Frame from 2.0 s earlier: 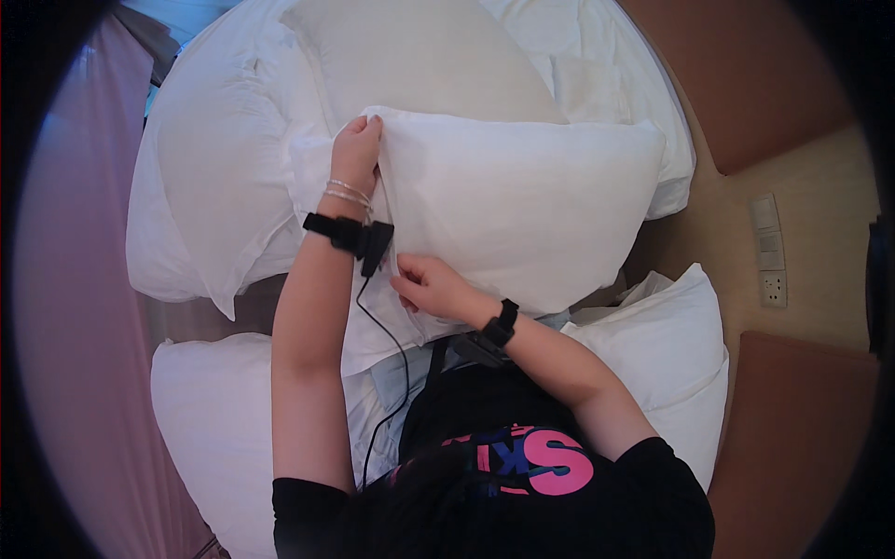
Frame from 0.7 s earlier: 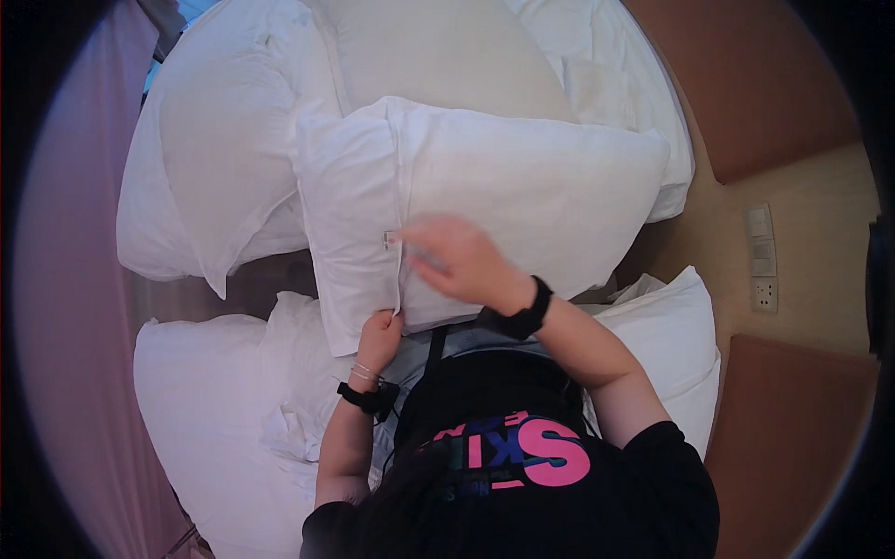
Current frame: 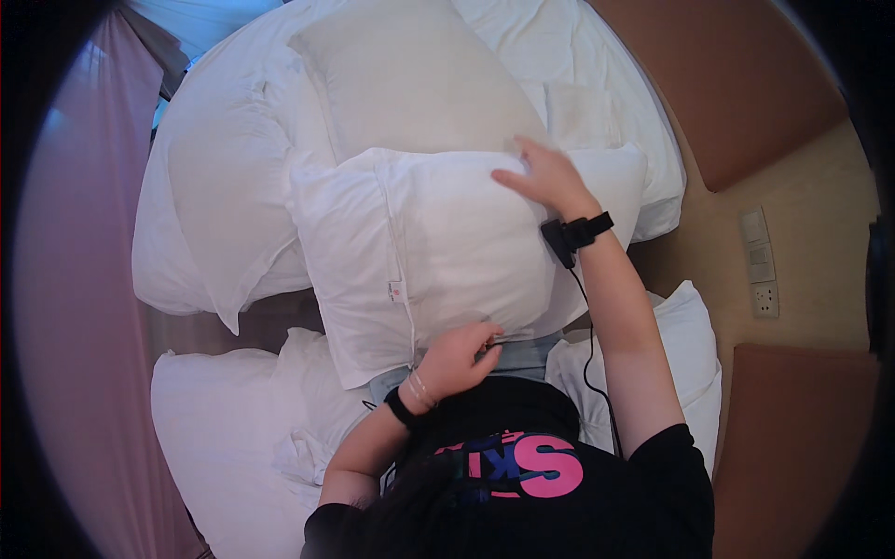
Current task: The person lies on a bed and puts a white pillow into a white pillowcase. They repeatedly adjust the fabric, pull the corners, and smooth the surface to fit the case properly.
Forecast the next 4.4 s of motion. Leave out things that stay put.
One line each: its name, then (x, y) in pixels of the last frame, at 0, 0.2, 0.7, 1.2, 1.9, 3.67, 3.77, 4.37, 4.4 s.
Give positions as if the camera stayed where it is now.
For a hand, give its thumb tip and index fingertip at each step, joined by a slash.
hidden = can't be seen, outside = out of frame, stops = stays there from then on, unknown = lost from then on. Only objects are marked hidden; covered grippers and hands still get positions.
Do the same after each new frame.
white pillow in pillowcase: (461, 252) (463, 253) (454, 311) (432, 253) (437, 245) (415, 263) (418, 262) (430, 238) (430, 238)
crumpled white cloth: (315, 412) (315, 412) (315, 412) (315, 412) (315, 412) (314, 424) (300, 402) (540, 314) (554, 313)
left hand: (493, 348)/(495, 334) (484, 339)/(486, 338) (444, 337)/(447, 309) (305, 378)/(309, 364) (429, 293)/(388, 254) (317, 431)/(302, 421) (319, 398)/(313, 383) (389, 341)/(341, 290) (383, 337)/(335, 286)
right hand: (498, 173)/(519, 145) (487, 216)/(509, 210) (542, 438)/(530, 433) (466, 334)/(463, 326) (454, 272)/(464, 220) (463, 316)/(462, 274) (459, 330)/(458, 283) (650, 292)/(629, 274) (658, 294)/(640, 275)

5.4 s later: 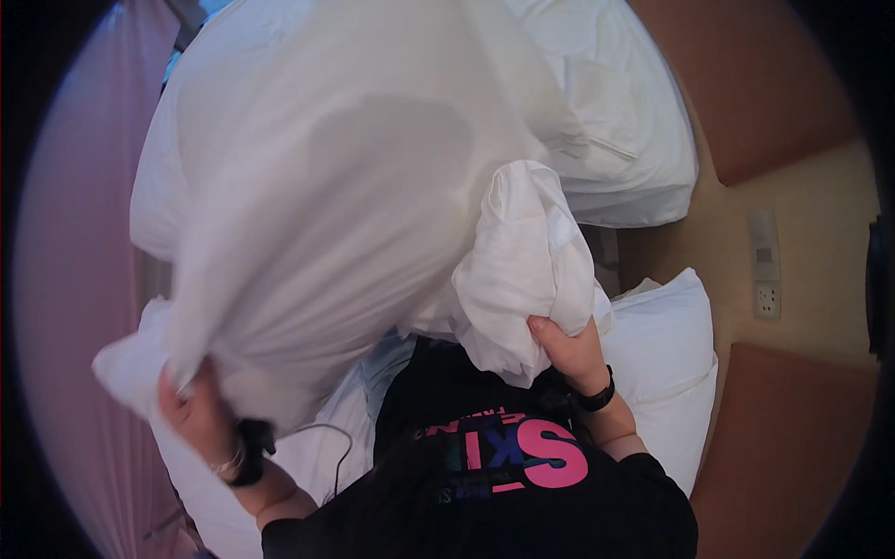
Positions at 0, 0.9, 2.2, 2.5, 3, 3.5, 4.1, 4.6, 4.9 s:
white pillow in pillowcase: (343, 210) (203, 418) stops
crumpled white cloth: (524, 273) (505, 268) (276, 377) (288, 386) (281, 350) stops
white pillow with piped edge: (664, 363) (664, 363) (559, 277) (407, 289) (464, 255) (458, 253) (468, 247) (465, 246) (472, 261)
white pillowcase: (664, 363) (664, 363) (559, 277) (407, 289) (478, 246) (478, 243) (488, 223) (489, 220) (508, 220)
left hand: (203, 357)/(195, 345) (454, 341)/(468, 312) (259, 393)/(252, 387) (279, 403)/(252, 387) (438, 313)/(430, 309) (382, 339)/(372, 354) (379, 306)/(368, 311) (367, 280)/(362, 257) (343, 250)/(340, 206)
right hand: (535, 318)/(540, 271) (495, 329)/(506, 281) (703, 306)/(708, 288) (444, 216)/(457, 214) (423, 282)/(429, 277) (361, 276)/(354, 261) (360, 236)/(359, 216) (356, 233)/(358, 212) (393, 261)/(424, 239)

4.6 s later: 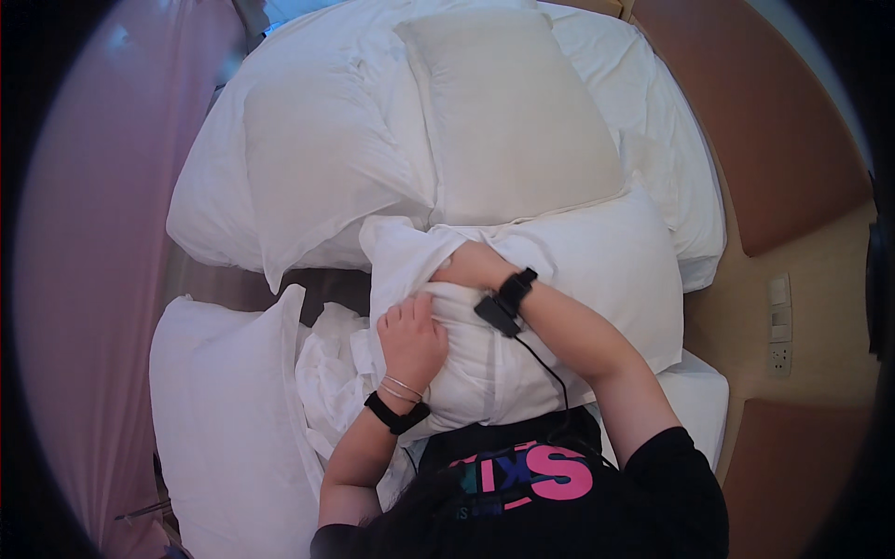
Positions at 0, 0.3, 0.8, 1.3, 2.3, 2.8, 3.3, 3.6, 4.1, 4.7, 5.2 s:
white pillow with piped edge: (529, 300) (540, 314) (579, 323) (542, 327) (561, 337) (582, 331) (564, 322) (560, 320) (514, 298) (513, 283) (528, 283)
white pillowcase: (552, 279) (576, 281) (632, 311) (623, 299) (630, 284) (697, 307) (639, 295) (649, 270) (638, 241) (616, 288) (634, 298)
left hand: (432, 322)/(431, 299) (420, 290)/(425, 247) (469, 241)/(471, 227) (433, 330)/(417, 294) (435, 355)/(417, 324) (460, 308)/(454, 287) (474, 352)/(451, 297) (439, 352)/(426, 317) (328, 266)/(322, 250) (437, 357)/(440, 326) (367, 296)/(361, 285)
right hand: (424, 275)/(424, 256) (467, 307)/(493, 291) (536, 356)/(553, 350) (554, 322)/(554, 310) (649, 363)/(654, 350) (672, 359)/(681, 348) (528, 386)/(555, 356) (598, 315)/(615, 288) (606, 274)/(613, 257) (516, 389)/(515, 386) (648, 349)/(648, 347)

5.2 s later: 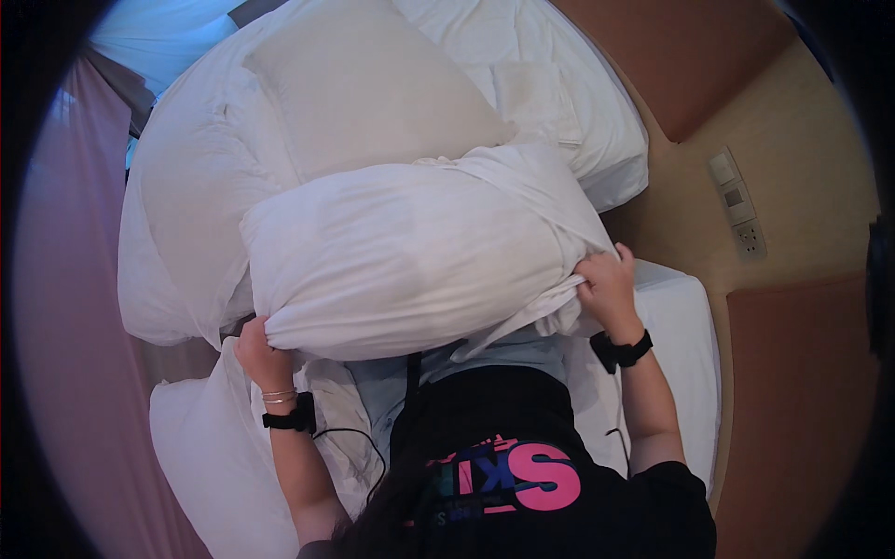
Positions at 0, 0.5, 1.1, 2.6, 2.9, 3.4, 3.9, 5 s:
white pillow with piped edge: (420, 259) (425, 272) (423, 318) (386, 248) (393, 251) (399, 256) (389, 262) (326, 264)
white pillowcase: (545, 231) (543, 230) (610, 277) (519, 194) (519, 198) (519, 189) (593, 147) (368, 265)
left hand: (278, 329)/(270, 321) (362, 390)/(355, 359) (215, 383)/(202, 381) (397, 320)/(384, 277) (495, 299)/(514, 269) (448, 304)/(457, 293) (463, 356)/(482, 341) (341, 346)/(333, 314)
right hand: (580, 279)/(579, 278) (535, 350)/(536, 313) (608, 310)/(618, 295) (510, 316)/(516, 297) (491, 345)/(487, 323) (570, 277)/(575, 263) (588, 159)/(620, 139) (429, 299)/(441, 222)

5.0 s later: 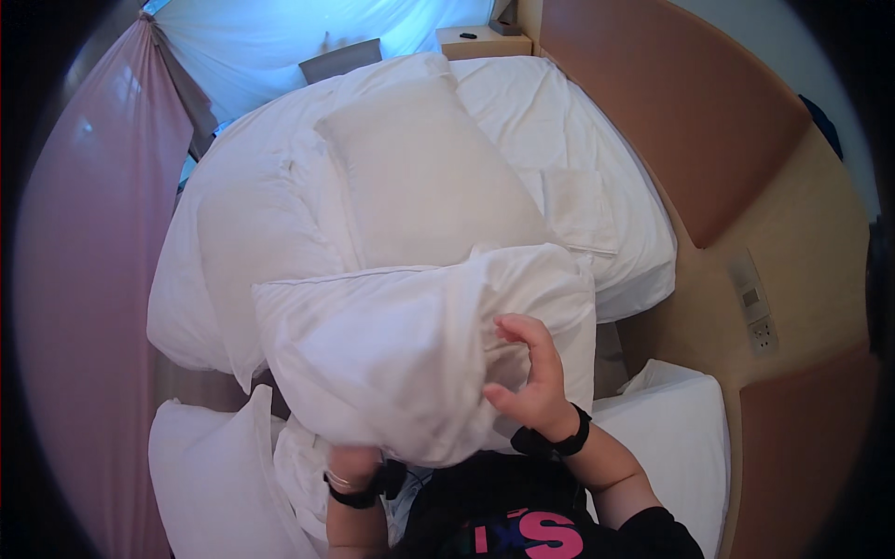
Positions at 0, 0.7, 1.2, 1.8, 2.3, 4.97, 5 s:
white pillowcase: (427, 356) (503, 364) (492, 367) (481, 367) (480, 370) (483, 362) (485, 363)
left hand: (388, 421)/(385, 392) (480, 427)/(477, 392) (422, 409)/(422, 391) (277, 425)/(287, 407) (431, 503)/(448, 480) (260, 434)/(256, 419) (264, 431)/(263, 416)
right hand: (479, 393)/(497, 330) (592, 380)/(594, 351) (542, 402)/(553, 368) (638, 365)/(643, 354) (558, 360)/(567, 329) (655, 354)/(650, 347) (658, 361)/(655, 353)

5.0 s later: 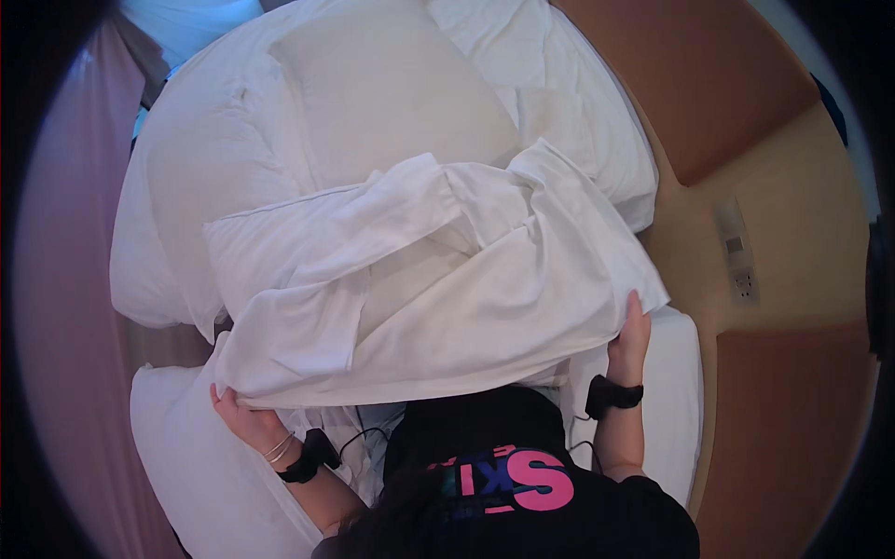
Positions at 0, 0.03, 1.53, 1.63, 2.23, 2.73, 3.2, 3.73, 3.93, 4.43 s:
white pillowcase: (454, 286) (457, 288) (429, 287) (430, 287) (431, 283) (386, 320) (376, 321) (386, 302) (383, 307) (396, 311)
left hand: (225, 385)/(220, 369) (229, 382)/(226, 365) (426, 391)/(415, 383) (423, 390)/(411, 380) (396, 383)/(404, 375) (210, 451)/(221, 457) (280, 371)/(279, 369) (377, 268)/(370, 257) (387, 327)/(386, 322) (396, 395)/(395, 382)
right hand: (637, 289)/(631, 280) (640, 296)/(636, 287) (434, 404)/(435, 362) (434, 405)/(432, 356) (437, 394)/(417, 354) (532, 243)/(567, 202) (485, 315)/(478, 289) (458, 323)/(454, 315) (471, 349)/(464, 347) (443, 376)/(442, 352)

